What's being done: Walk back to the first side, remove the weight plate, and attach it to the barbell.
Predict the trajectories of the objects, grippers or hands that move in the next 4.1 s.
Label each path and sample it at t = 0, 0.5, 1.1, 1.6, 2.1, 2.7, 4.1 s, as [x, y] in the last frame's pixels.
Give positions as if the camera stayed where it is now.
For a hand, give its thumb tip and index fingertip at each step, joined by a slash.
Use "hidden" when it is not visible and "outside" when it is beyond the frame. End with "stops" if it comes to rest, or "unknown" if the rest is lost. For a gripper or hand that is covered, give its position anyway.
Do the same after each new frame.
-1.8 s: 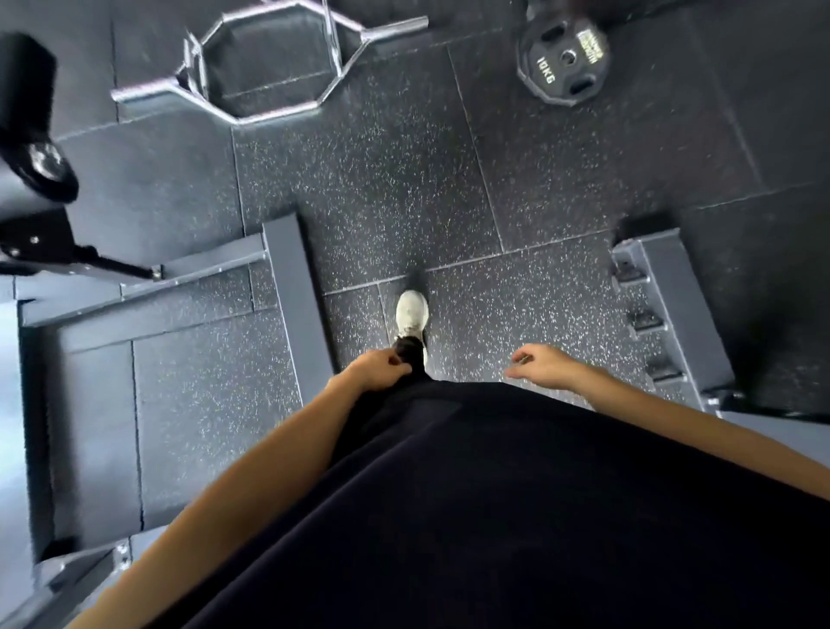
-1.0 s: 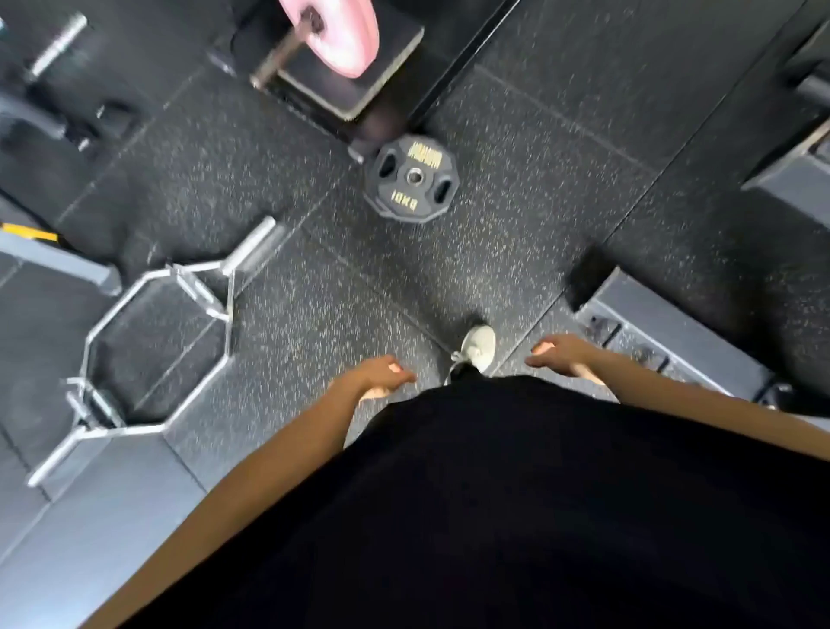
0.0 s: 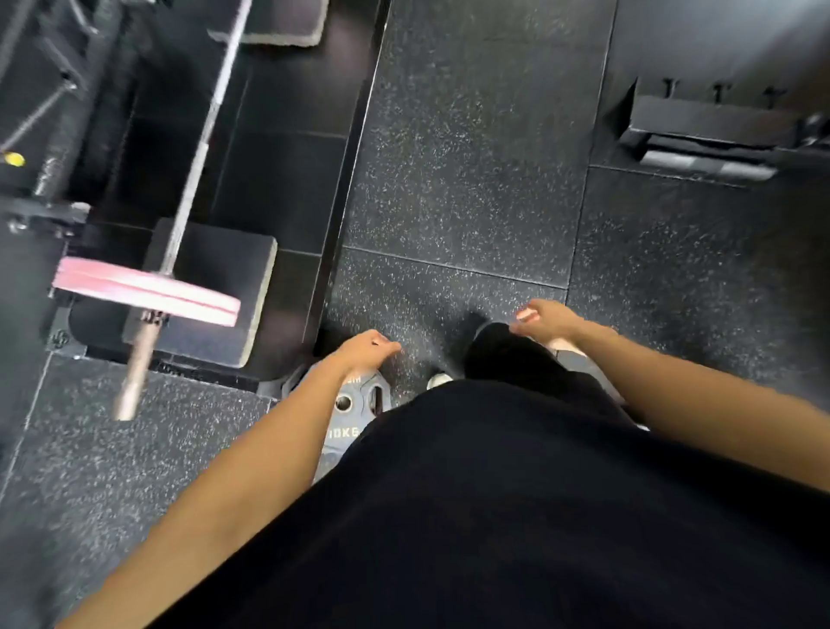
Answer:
left hand: [400, 345]/[389, 357] [436, 129]/[422, 146] outside outside outside outside outside
right hand: [508, 330]/[516, 319] [534, 128]/[540, 132] outside outside outside outside outside

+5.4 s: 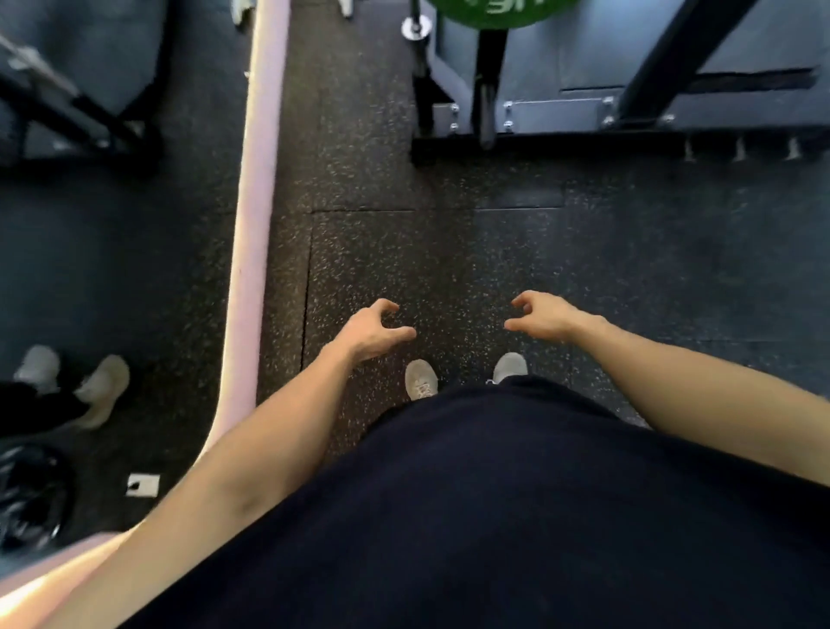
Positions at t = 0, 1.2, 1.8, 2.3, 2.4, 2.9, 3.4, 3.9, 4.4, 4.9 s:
right hand: [505, 324]/[515, 302] outside unknown

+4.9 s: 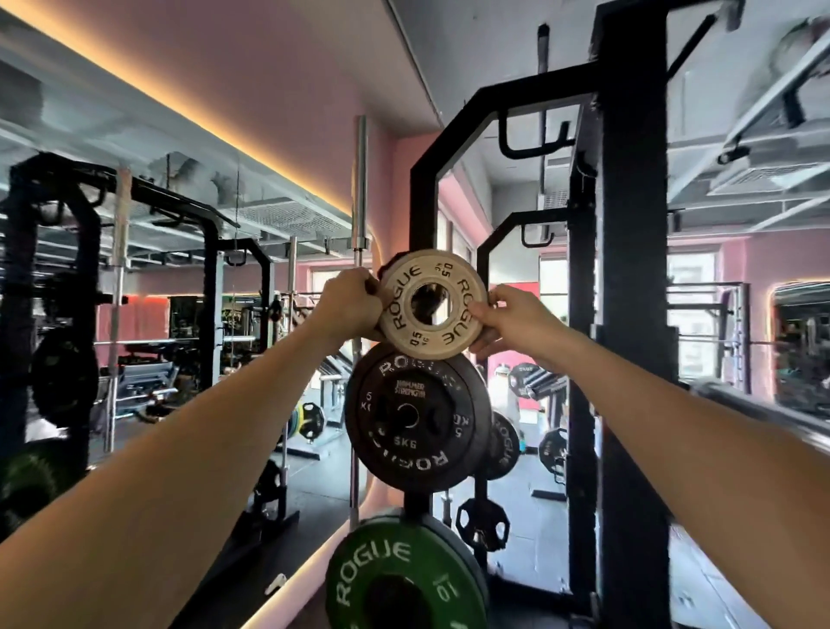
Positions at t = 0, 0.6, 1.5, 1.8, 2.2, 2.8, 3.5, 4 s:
small cream Rogue 0.5 kg weight plate: [432, 305] [804, 349] outside outside outside [746, 404] [712, 393] [706, 393]
left hand: [396, 294]/[387, 297] [722, 338]/[702, 338] outside [827, 452]/[823, 451] [772, 446]/[790, 441] [694, 408]/[707, 405] [676, 391]/[669, 392] [735, 447]/[719, 438]
right hand: [474, 307]/[484, 315] outside outside outside outside [776, 408]/[779, 412] [741, 398]/[745, 401] [803, 441]/[803, 426]

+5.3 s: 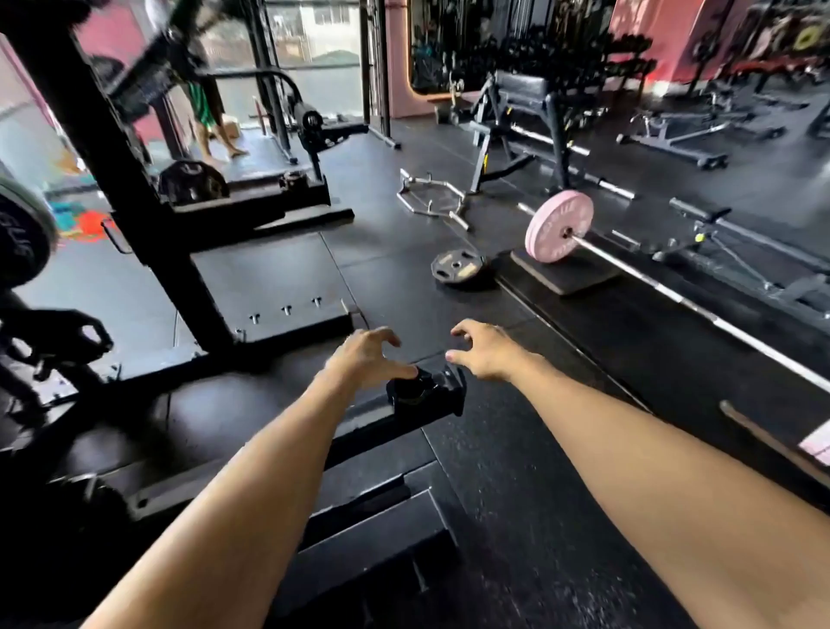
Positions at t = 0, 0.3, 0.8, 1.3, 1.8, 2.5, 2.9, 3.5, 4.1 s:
black barbell collar clamp: [412, 390] [418, 389] [415, 384] [424, 358] hidden hidden hidden hidden hidden
left hand: [420, 373]/[402, 349] [421, 423]/[415, 397] stops
right hand: [441, 358]/[450, 337] [445, 396]/[450, 381] [447, 385]/[448, 383] [488, 382]/[487, 378] unknown

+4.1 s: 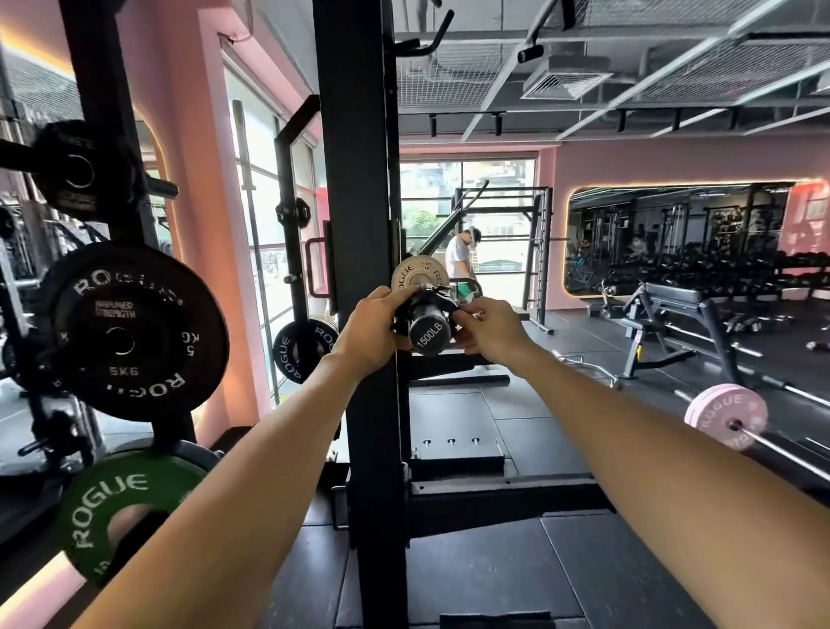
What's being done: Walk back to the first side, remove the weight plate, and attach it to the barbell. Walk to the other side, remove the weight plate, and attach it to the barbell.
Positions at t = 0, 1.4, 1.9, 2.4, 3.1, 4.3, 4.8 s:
black barbell collar clamp: [427, 318] [422, 282] [421, 279] [419, 276] [424, 276] hidden hidden
left hand: [409, 340]/[417, 285] [407, 291]/[417, 264] [407, 291]/[415, 266] [417, 253]/[404, 278] [429, 258]/[416, 276] outside outside
right hand: [456, 315]/[456, 314] [440, 275]/[441, 283] [433, 265]/[423, 262] [432, 278]/[435, 279] [433, 281]/[437, 288] outside outside

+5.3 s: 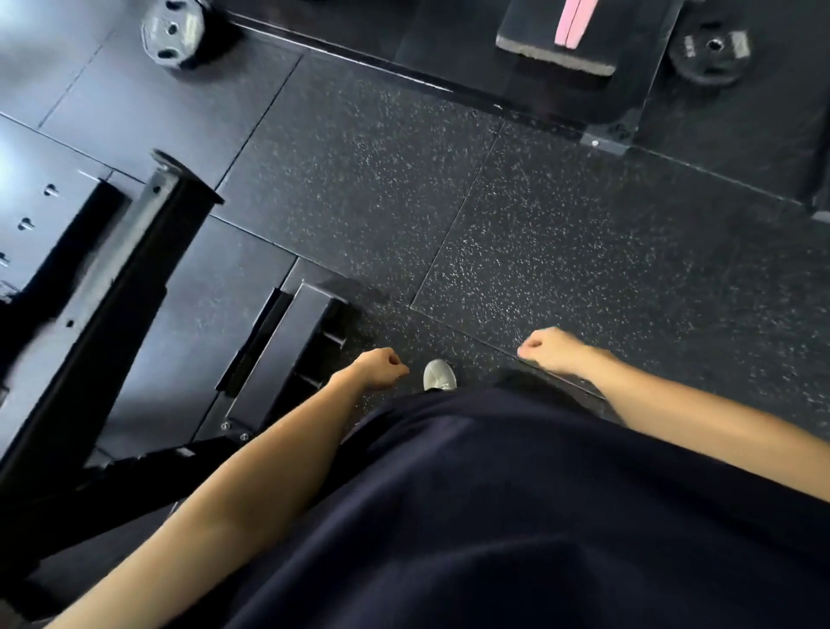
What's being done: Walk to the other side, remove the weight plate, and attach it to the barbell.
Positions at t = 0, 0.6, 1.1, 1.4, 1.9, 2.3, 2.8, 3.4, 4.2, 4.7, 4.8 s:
left hand: [406, 370]/[397, 371] [365, 190]/[359, 203] [287, 101]/[289, 126] [191, 41]/[194, 62] outside/[114, 9] outside outside outside outside outside outside
right hand: [517, 353]/[520, 355] [450, 141]/[457, 149] [343, 36]/[352, 46] outside outside outside outside outside outside outside outside

